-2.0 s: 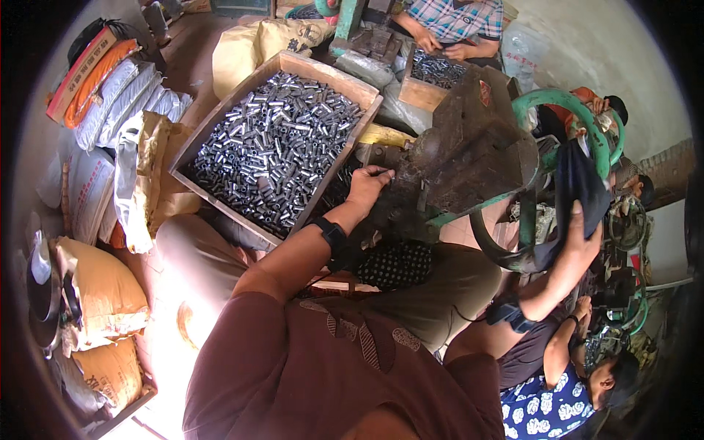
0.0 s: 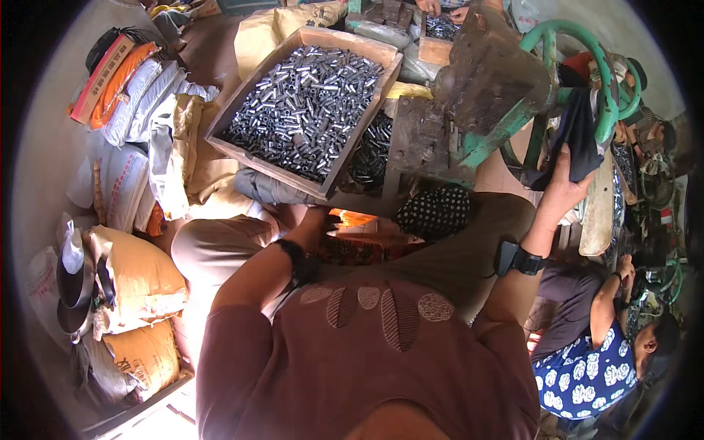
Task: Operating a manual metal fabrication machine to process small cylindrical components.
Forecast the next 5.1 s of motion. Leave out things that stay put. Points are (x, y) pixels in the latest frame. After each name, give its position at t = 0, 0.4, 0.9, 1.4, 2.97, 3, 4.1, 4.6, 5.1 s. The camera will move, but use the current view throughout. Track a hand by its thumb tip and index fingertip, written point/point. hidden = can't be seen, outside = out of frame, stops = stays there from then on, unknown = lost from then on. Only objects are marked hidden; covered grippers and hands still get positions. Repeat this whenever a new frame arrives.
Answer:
left hand: (332, 205)/(335, 206) (348, 213)/(353, 211) (349, 239)/(350, 235) (366, 192)/(366, 191) (368, 201)/(365, 199) (369, 200)/(365, 198) (306, 202)/(303, 196) unknown
right hand: (567, 147)/(582, 150) (563, 152)/(582, 154) (402, 212)/(405, 204) (399, 239)/(404, 234) (399, 236)/(406, 237) (399, 235)/(405, 236) (407, 196)/(413, 188) (429, 217)/(422, 208) (422, 208)/(415, 201)

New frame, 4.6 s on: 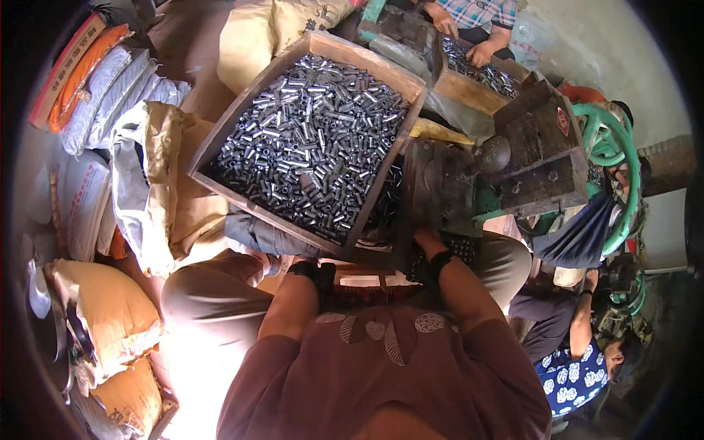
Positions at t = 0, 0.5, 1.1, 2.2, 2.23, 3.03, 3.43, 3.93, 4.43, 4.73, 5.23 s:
right hand: (419, 242)/(412, 233) (421, 243)/(414, 234) (407, 227)/(404, 221) (398, 237)/(394, 237) (398, 235)/(394, 235) (393, 228)/(389, 228) (386, 232)/(384, 228) (393, 227)/(389, 222) (412, 225)/(413, 222) (407, 150)/(394, 149) (411, 142)/(391, 145)

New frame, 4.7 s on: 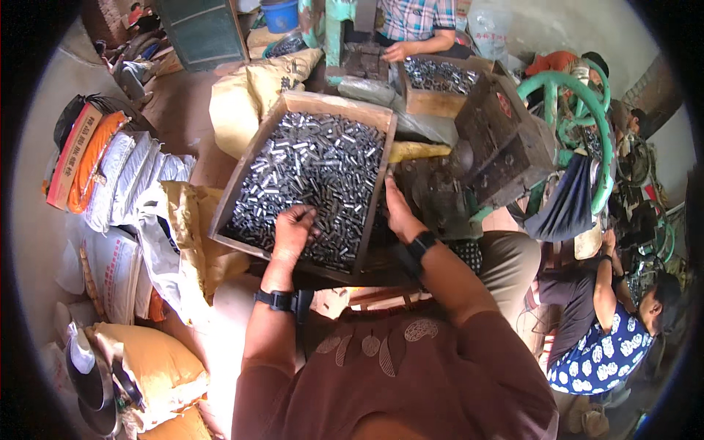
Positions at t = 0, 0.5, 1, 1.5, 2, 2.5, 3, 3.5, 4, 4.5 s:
small metal cylinder: hidden hidden hidden hidden (339, 201) (347, 202) (353, 204) (352, 210) (371, 224) hidden
left hand: (316, 211)/(318, 211) (324, 215)/(325, 212) (320, 208)/(319, 204) (321, 209)/(318, 204) (337, 235)/(334, 227) (337, 213)/(333, 212) (333, 208)/(333, 204) (342, 212)/(341, 210) (363, 227)/(372, 216) (265, 191)/(275, 187)
right hand: (394, 179)/(384, 181) (398, 170)/(383, 178) (397, 173)/(390, 178) (351, 196)/(342, 188) (347, 204)/(345, 195) (350, 200)/(348, 194) (361, 201)/(357, 200) (363, 209)/(360, 206) (377, 218)/(364, 198) (321, 213)/(313, 199)

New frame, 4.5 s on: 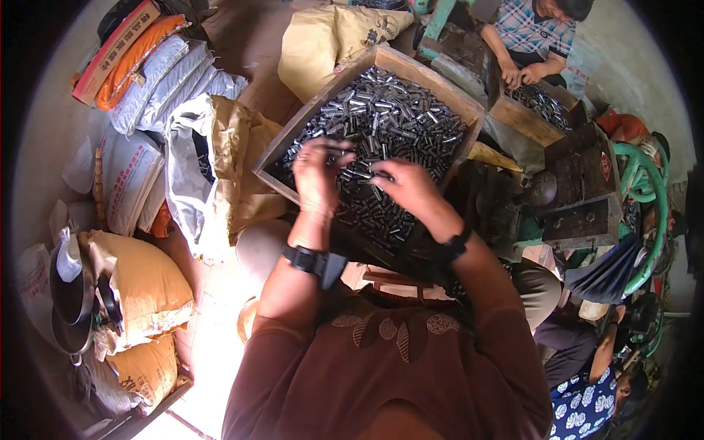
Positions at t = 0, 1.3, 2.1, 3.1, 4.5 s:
small metal cylinder: hidden hidden (466, 224) (506, 257) (484, 194)
left hand: (331, 142)/(343, 141) (367, 193)/(367, 188) (457, 224)/(461, 217) (503, 259)/(502, 253) (482, 193)/(479, 189)
right hand: (379, 183)/(375, 165) (410, 190)/(406, 185) (476, 226)/(471, 223) (512, 247)/(502, 256) (604, 270)/(613, 271)

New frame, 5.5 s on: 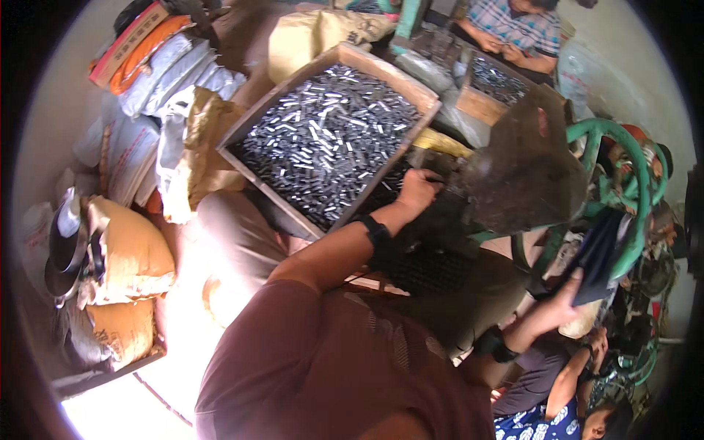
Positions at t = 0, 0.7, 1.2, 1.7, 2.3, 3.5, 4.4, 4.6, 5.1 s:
small metal cylinder: hidden hidden (360, 173) (371, 185) (365, 187) hidden hidden hidden hidden
small metal cylinder: hidden hidden hidden hidden hidden hidden (436, 227) (454, 239) (452, 248)
left hand: (439, 185)/(440, 181) (327, 183)/(329, 178) (332, 182)/(331, 173) (347, 186)/(354, 178) (353, 185)/(355, 182) (326, 183)/(321, 178) (410, 217)/(413, 214) (435, 232)/(440, 228) (445, 247)/(447, 241)
right hand: (577, 266)/(588, 271) (353, 174)/(348, 171) (363, 168)/(364, 161) (381, 183)/(380, 180) (377, 187)/(376, 183) (350, 167)/(351, 161) (442, 231)/(441, 225) (462, 244)/(461, 239) (460, 253)/(459, 249)

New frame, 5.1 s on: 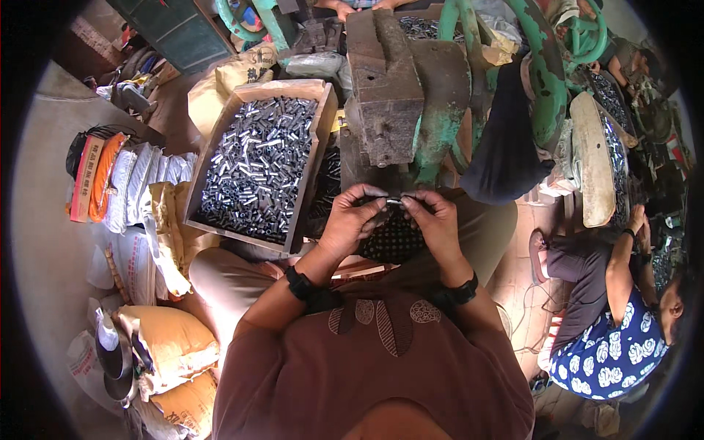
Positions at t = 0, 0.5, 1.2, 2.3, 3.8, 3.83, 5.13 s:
green handwheel with dark cloth wrap: (512, 88) (512, 88) (507, 81) (501, 83) (491, 69) stops
small metal cylinder: (394, 201) (391, 207) (368, 151) (366, 153) hidden hidden hidden
left hand: (383, 203)/(383, 197) (380, 207)/(381, 201) (361, 153)/(360, 153) (359, 151)/(359, 150) (278, 210)/(278, 205) (278, 210)/(278, 204) (285, 194)/(286, 192)
right hand: (406, 202)/(405, 198) (398, 207)/(396, 206) (534, 139)/(546, 131) (538, 130)/(554, 131) (284, 195)/(276, 194) (284, 195)/(277, 194) (306, 184)/(309, 184)

